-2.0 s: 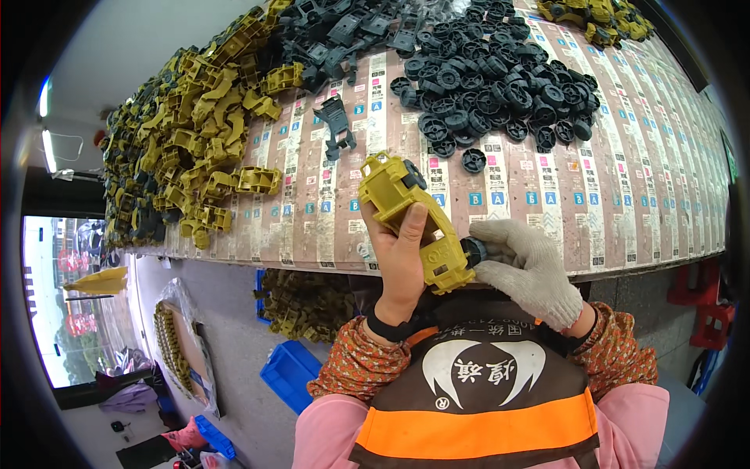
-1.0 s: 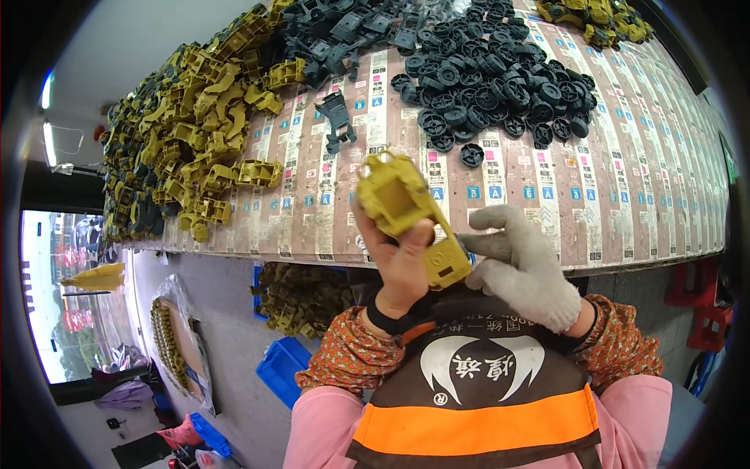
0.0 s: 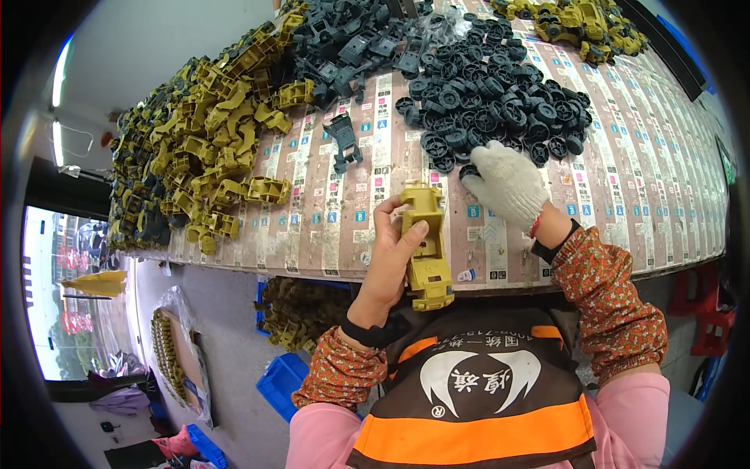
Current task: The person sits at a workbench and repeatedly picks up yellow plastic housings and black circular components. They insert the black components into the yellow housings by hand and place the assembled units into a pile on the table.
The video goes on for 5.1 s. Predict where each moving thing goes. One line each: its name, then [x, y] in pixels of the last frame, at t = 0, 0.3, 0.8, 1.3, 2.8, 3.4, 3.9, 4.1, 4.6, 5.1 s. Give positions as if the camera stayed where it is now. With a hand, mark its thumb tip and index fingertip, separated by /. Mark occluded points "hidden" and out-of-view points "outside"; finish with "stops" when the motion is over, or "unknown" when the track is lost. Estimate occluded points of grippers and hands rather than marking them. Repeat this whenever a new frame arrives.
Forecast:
yellow plastic toy car housing: [427, 246] [444, 275] [449, 228] [455, 262] [426, 231] [428, 227] [431, 225] [434, 226] [461, 175] [553, 12]
black plastic wheel: [470, 175] [464, 183] [498, 209] [490, 202] [423, 175] [421, 172] [427, 171] [433, 177] hidden hidden
black plastic wheel: [539, 154] [539, 154] [539, 154] [539, 154] [522, 182] [472, 245] [476, 240] hidden hidden hidden
left hand: [423, 222]/[406, 196] [457, 253]/[453, 226] [431, 217]/[409, 190] [456, 238]/[456, 217] [404, 200]/[421, 193] [418, 202]/[398, 180] [430, 205]/[391, 176] [440, 210]/[389, 177] [465, 173]/[413, 142] [291, 213]/[286, 200]
right hand: [474, 176]/[483, 166] [463, 197]/[469, 183] [504, 220]/[501, 208] [491, 213]/[489, 192] [519, 193]/[520, 178] [482, 259]/[471, 232] [487, 254]/[475, 226] [487, 267]/[476, 232] [474, 242]/[489, 185] [555, 23]/[551, 10]

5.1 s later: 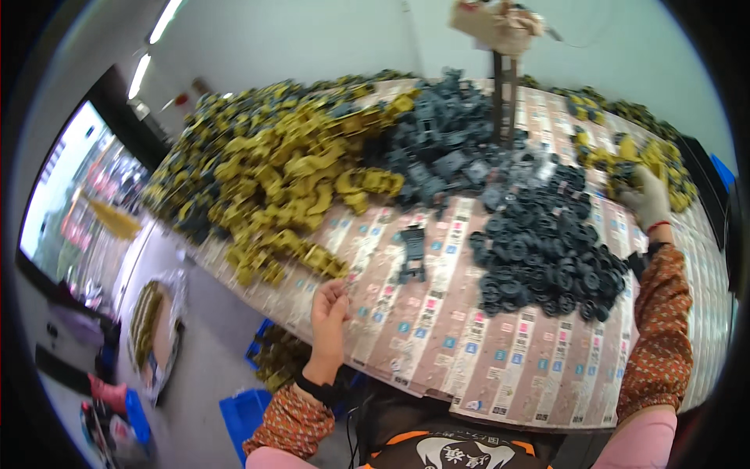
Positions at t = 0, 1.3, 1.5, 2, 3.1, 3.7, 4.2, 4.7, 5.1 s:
yellow plastic toy car housing: [380, 182] [384, 225] [401, 292] [445, 359] [485, 383] [477, 381] [448, 367] [455, 359] [462, 362]
black plastic wheel: hidden hidden hidden [532, 301] [508, 356] [501, 355] [464, 334] [463, 321] [469, 330]
black plastic wheel: hidden hidden hidden hidden hidden hidden [536, 293] [486, 381] [484, 387]
left hand: [343, 297]/[342, 282] [350, 198]/[367, 188] [372, 245]/[413, 243] [445, 326]/[463, 312] [491, 372]/[482, 325] [481, 366]/[480, 323] [448, 343]/[456, 331] [458, 339]/[450, 320] [470, 348]/[443, 315]
right hand: [625, 188]/[625, 174] [580, 308]/[579, 294] [563, 276]/[560, 259] [532, 306]/[534, 296] [509, 369]/[512, 349] [515, 361]/[507, 347] [540, 296]/[537, 286] [491, 393]/[491, 371] [487, 405]/[487, 384]

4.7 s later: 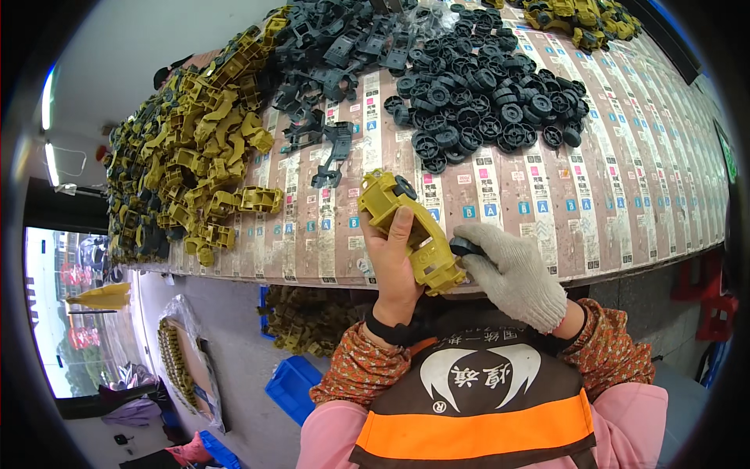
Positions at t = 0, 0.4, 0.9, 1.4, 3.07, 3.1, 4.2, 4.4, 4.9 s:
yellow plastic toy car housing: [410, 232] [417, 232] [459, 249] [442, 222] [466, 243] [466, 242] [417, 239] stops
black plastic wheel: [404, 188] [414, 194] [405, 200] [397, 205] [443, 212] [443, 208] hidden hidden hidden
black plastic wheel: hidden hidden hidden [491, 233] hidden hidden [413, 188] [412, 186] [413, 181]
black plastic wheel: hidden hidden hidden hidden hidden hidden [521, 174] [516, 173] [466, 251]
left hand: [405, 209]/[392, 194] [423, 214]/[380, 190] [479, 247]/[455, 187] [427, 217]/[414, 184] [481, 241]/[444, 185] [481, 237]/[444, 181] [403, 206]/[408, 198] [400, 205]/[410, 196] [398, 205]/[414, 195]
right hand: [475, 259]/[463, 233] [475, 275]/[464, 249] [498, 207]/[488, 174] [498, 230]/[494, 227] [497, 201]/[490, 187] [500, 188]/[493, 177] [530, 168]/[521, 151] [525, 181]/[514, 165] [479, 258]/[465, 234]

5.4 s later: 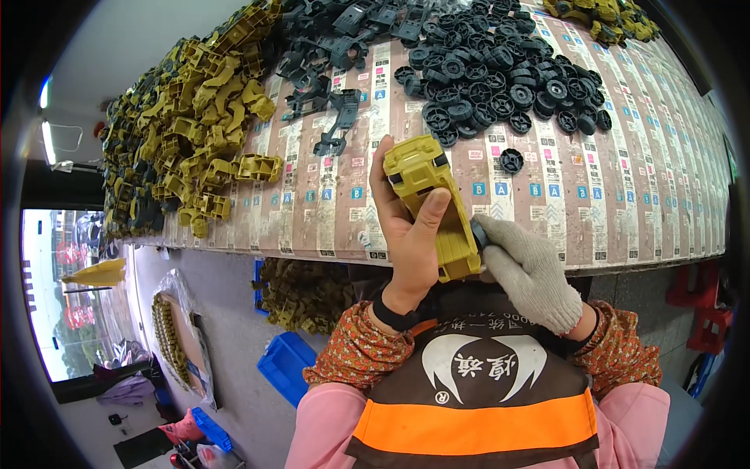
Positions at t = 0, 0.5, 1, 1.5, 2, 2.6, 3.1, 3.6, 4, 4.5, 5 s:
yellow plastic toy car housing: [434, 209] [433, 207] [547, 25] hidden hidden hidden hidden hidden hidden hidden hidden
yellow plastic toy car housing: [259, 168] [259, 168] [259, 168] [259, 168] [261, 169] [252, 188] [390, 202] [430, 231] [425, 239] [451, 242] [510, 215]
black plastic wheel: [510, 161] [510, 161] [510, 161] [510, 161] [510, 161] [508, 165] [513, 180] [486, 183] [482, 187] [496, 198] [547, 199]
left hand: [443, 188]/[386, 143] [430, 189]/[381, 160] [326, 183]/[315, 164] [239, 189]/[232, 184] [253, 156]/[229, 177] [231, 202]/[246, 155] [365, 201]/[359, 154] [398, 210]/[412, 176] [403, 204]/[425, 195] [447, 215]/[445, 196] [502, 233]/[523, 215]
right hand: [490, 254]/[479, 223] [459, 282]/[480, 238] [570, 27]/[556, 33] [548, 16]/[541, 18] [538, 121]/[525, 107] [528, 172]/[510, 145] [521, 185]/[514, 161] [516, 192]/[503, 166] [488, 187]/[487, 166] [503, 206]/[501, 186] [545, 204]/[545, 193]

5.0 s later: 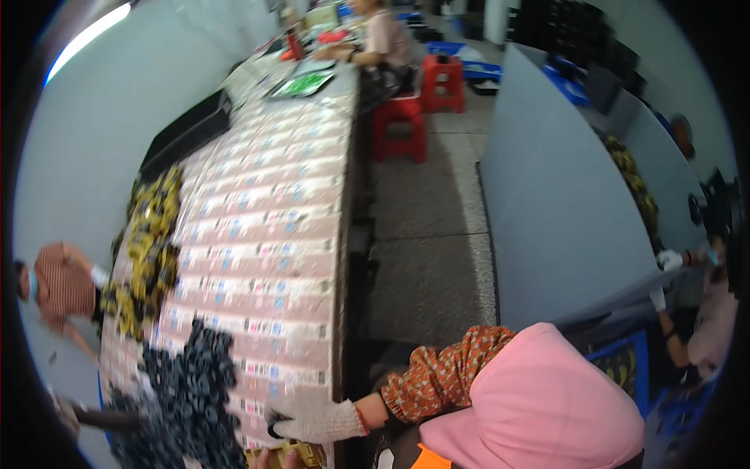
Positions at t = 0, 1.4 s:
yellow plastic toy car housing: [287, 456] [253, 432]
left hand: [304, 458]/[286, 448] [289, 444]/[251, 431]

